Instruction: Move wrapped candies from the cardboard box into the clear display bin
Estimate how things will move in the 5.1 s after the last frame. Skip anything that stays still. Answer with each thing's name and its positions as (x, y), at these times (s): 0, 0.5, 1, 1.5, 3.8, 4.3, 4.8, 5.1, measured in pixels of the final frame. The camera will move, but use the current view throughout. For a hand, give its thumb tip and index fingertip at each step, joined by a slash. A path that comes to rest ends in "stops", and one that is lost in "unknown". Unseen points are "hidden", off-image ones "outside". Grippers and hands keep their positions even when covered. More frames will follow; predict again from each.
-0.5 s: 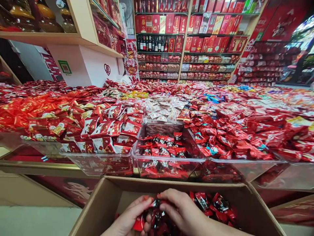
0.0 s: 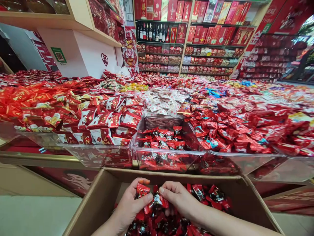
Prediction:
red and black wrapped candy: (159, 199) (162, 158) hidden hidden hidden hidden hidden hidden
left hand: (153, 194)/(149, 185) (146, 185)/(146, 185) unknown
right hand: (159, 190)/(162, 199) (172, 157)/(162, 155) (176, 148)/(172, 149) (163, 153)/(162, 158) (177, 133)/(173, 137) unknown

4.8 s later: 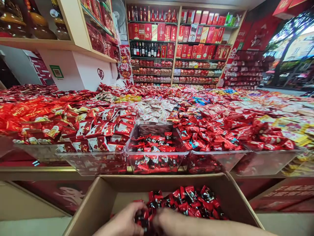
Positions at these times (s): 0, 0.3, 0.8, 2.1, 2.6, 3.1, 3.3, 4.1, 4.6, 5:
handful of red and black candies: hidden (140, 197) (140, 211) hidden hidden (133, 203) (132, 216) (128, 195) (126, 189) (126, 189)
left hand: (145, 228)/(148, 210) (143, 199)/(143, 190) (138, 218)/(145, 198) unknown
right hand: (158, 235)/(156, 230) (159, 209)/(151, 192) (155, 189)/(153, 188) (158, 221)/(154, 226) (151, 130)/(155, 132) (144, 128)/(150, 132) (126, 175)/(133, 182) (150, 172)/(151, 172) (146, 182)/(146, 173) (143, 188)/(146, 177)

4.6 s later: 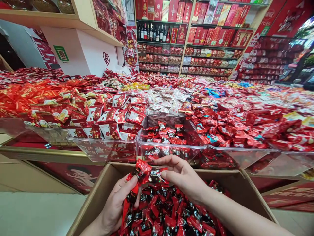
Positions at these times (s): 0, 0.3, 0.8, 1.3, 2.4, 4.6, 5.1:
handful of red and black candies: (138, 178) (139, 179) (133, 174) (140, 183) (143, 183) hidden hidden
red and black wrapped candy: (157, 176) (156, 176) (166, 126) hidden hidden hidden hidden
left hand: (137, 177)/(139, 193) (138, 177)/(140, 190) (134, 175)/(141, 178) (140, 180)/(146, 191) (143, 179)/(148, 180) unknown
right hand: (161, 173)/(160, 164) (158, 180)/(160, 168) (174, 134)/(172, 134) unknown

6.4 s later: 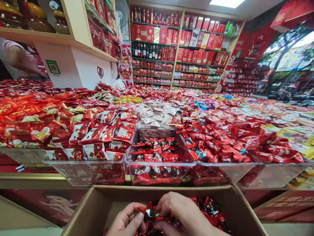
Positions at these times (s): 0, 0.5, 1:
right hand: (162, 223)/(163, 220) (167, 149)/(165, 154) (162, 199)/(159, 202)

